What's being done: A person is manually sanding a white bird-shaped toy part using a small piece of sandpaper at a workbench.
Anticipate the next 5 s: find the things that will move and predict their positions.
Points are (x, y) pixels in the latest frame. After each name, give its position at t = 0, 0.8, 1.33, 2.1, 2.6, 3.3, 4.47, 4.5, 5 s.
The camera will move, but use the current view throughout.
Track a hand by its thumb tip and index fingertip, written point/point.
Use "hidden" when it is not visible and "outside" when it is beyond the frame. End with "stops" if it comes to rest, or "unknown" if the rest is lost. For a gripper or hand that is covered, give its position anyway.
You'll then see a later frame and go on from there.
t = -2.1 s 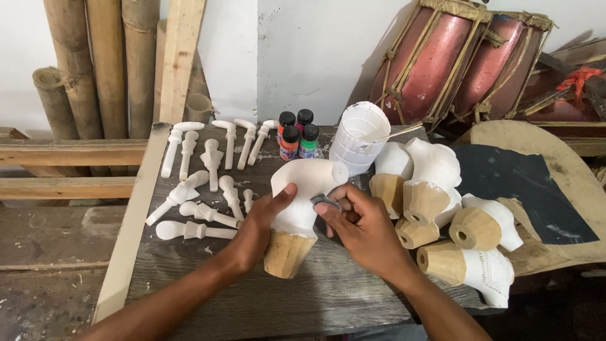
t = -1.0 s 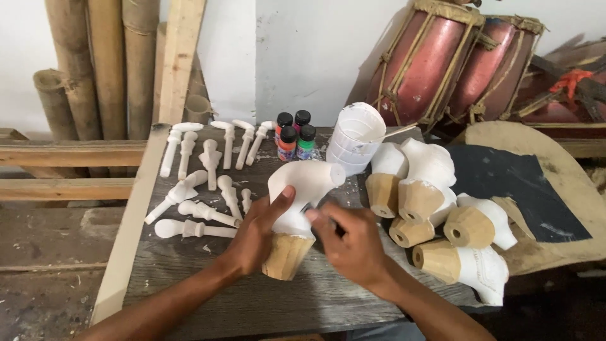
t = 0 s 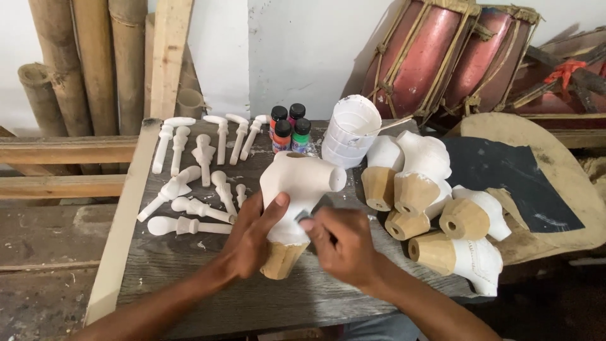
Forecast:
small folded piece of gray sandpaper: (304, 217) (307, 215) (321, 197) (313, 199) (319, 191) (300, 215) (299, 220) (299, 217) (324, 197)
left hand: (286, 193)/(303, 210) (281, 189)/(315, 198) (269, 228)/(296, 195) (263, 222)/(288, 192) (286, 192)/(304, 215) (274, 184)/(295, 223) (279, 191)/(302, 219) (278, 190)/(301, 219) (281, 193)/(303, 212)
right hand: (306, 220)/(315, 241) (310, 222)/(326, 240) (318, 209)/(320, 224) (313, 208)/(319, 224) (315, 196)/(328, 215) (297, 222)/(312, 236) (300, 218)/(316, 236) (299, 217)/(317, 236) (321, 201)/(330, 214)

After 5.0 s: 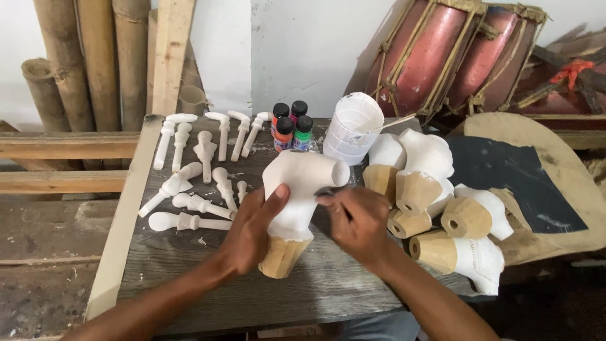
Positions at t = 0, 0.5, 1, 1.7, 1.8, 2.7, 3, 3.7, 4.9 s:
small folded piece of gray sandpaper: (326, 192) (333, 203) (331, 188) (333, 197) (334, 197) (317, 202) (325, 196) (328, 187) (322, 198)
left hand: (283, 187)/(305, 208) (281, 185)/(311, 199) (274, 180)/(298, 191) (287, 180)/(313, 191) (288, 180)/(311, 190) (306, 203)/(294, 168) (312, 211)/(275, 173) (312, 214)/(287, 191) (306, 213)/(289, 180)
right hand: (323, 197)/(331, 210) (327, 205)/(343, 223) (327, 191)/(337, 200) (332, 199)/(339, 204) (332, 198)/(338, 203) (319, 209)/(330, 227) (326, 204)/(323, 222) (330, 195)/(333, 215) (325, 201)/(325, 217)

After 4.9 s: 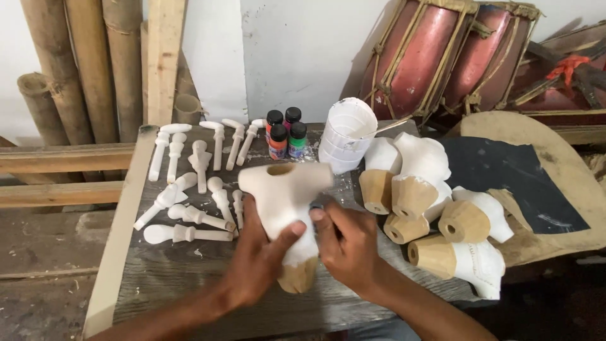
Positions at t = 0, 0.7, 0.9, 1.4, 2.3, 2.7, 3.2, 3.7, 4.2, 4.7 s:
small folded piece of gray sandpaper: (316, 207) (313, 210) (322, 206) (334, 194) (331, 189) (327, 190) (319, 194) (322, 185) (327, 180) (314, 203)
left hand: (300, 224)/(283, 190) (301, 222)/(286, 193) (310, 236)/(286, 212) (313, 236)/(283, 210) (322, 235)/(280, 218) (319, 235)/(282, 212) (315, 225)/(283, 211) (309, 222)/(281, 212) (309, 220)/(268, 196) (304, 222)/(285, 209)
right hand: (318, 211)/(320, 227) (313, 217)/(312, 228) (323, 214)/(325, 234) (330, 198)/(344, 217) (329, 200)/(333, 207) (327, 199)/(327, 201) (316, 205)/(322, 221) (321, 195)/(333, 214) (326, 185)/(340, 210) (315, 212)/(322, 226)

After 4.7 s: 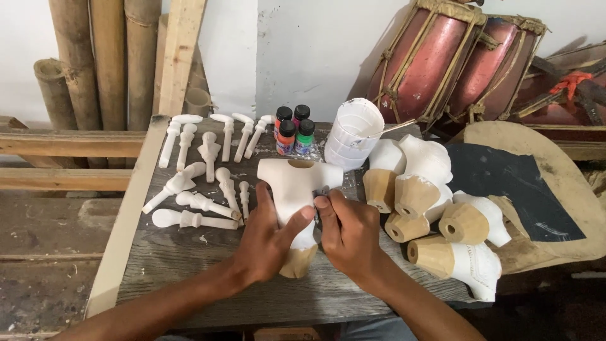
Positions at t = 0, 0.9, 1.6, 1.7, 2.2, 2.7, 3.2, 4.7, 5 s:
small folded piece of gray sandpaper: (321, 193) (318, 194) (336, 184) (340, 178) (357, 178) (364, 182) (387, 206) (348, 230) (363, 228)
left hand: (311, 211)/(291, 200) (301, 202)/(260, 167) (304, 209)/(294, 185) (297, 202)/(267, 178) (295, 206)/(259, 177) (318, 232)/(280, 179) (323, 239)/(278, 181) (278, 181)/(317, 181) (287, 191)/(310, 174)
right hand: (322, 201)/(327, 217) (320, 203)/(326, 217) (332, 189)/(345, 211) (337, 182)/(347, 201) (358, 187)/(360, 186) (362, 190)/(364, 190) (384, 209)/(383, 201) (343, 232)/(341, 227) (362, 232)/(361, 222)

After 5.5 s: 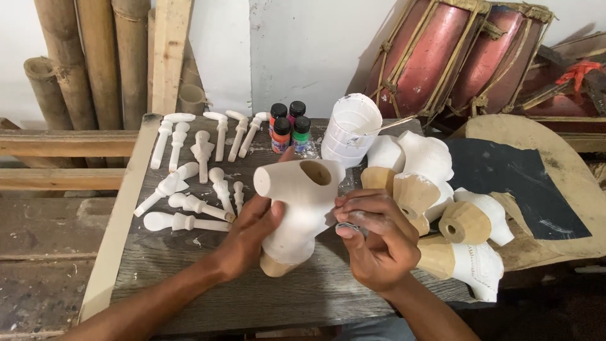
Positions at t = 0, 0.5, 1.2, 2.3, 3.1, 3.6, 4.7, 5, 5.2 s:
white-painted wooden puppet torso: (296, 208) (307, 219) (301, 214) (318, 232) (320, 238) (316, 235) (310, 223) (304, 213) (302, 205)
small folded piece of gray sandpaper: (349, 227) (337, 217) (344, 202) (358, 191) (347, 188) (341, 189) (325, 213) (320, 229) (318, 237)
left hand: (281, 206)/(301, 177) (306, 226)/(317, 175) (293, 221)/(305, 166) (317, 266)/(307, 175) (304, 266)/(322, 190) (301, 263)/(322, 184) (298, 255)/(313, 176) (295, 245)/(304, 163) (289, 239)/(303, 161)
right hand: (342, 226)/(345, 217) (334, 222)/(339, 218) (345, 208)/(349, 208) (355, 196)/(361, 191) (353, 193)/(354, 190) (347, 198)/(344, 194) (328, 220)/(326, 216) (327, 238)/(321, 231) (323, 241)/(320, 229)

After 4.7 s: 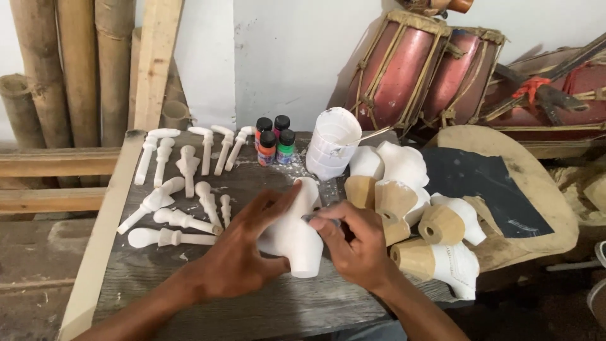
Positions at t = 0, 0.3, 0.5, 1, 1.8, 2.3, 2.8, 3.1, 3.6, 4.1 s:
white-painted wooden puppet torso: (297, 229) (291, 219) (289, 212) (288, 210) (288, 212) (288, 211) (289, 211) (289, 212) (289, 205) (276, 227)
small folded piece of gray sandpaper: (312, 218) (308, 233) (306, 241) (311, 231) (313, 234) (307, 240) (309, 238) (317, 220) (334, 241) (310, 215)
left hand: (287, 261)/(299, 184) (284, 252)/(290, 172) (278, 246)/(289, 170) (289, 246)/(291, 182) (291, 242)/(287, 183) (293, 240)/(287, 185) (289, 240)/(288, 185) (293, 243)/(292, 188) (304, 237)/(281, 169) (272, 201)/(267, 228)
right hand: (315, 224)/(312, 221) (314, 242)/(309, 235) (311, 244)/(307, 233) (312, 238)/(316, 235) (316, 243)/(324, 240) (311, 247)/(317, 243) (312, 243)/(319, 241) (319, 225)/(328, 229) (341, 245)/(347, 240) (313, 223)/(317, 222)

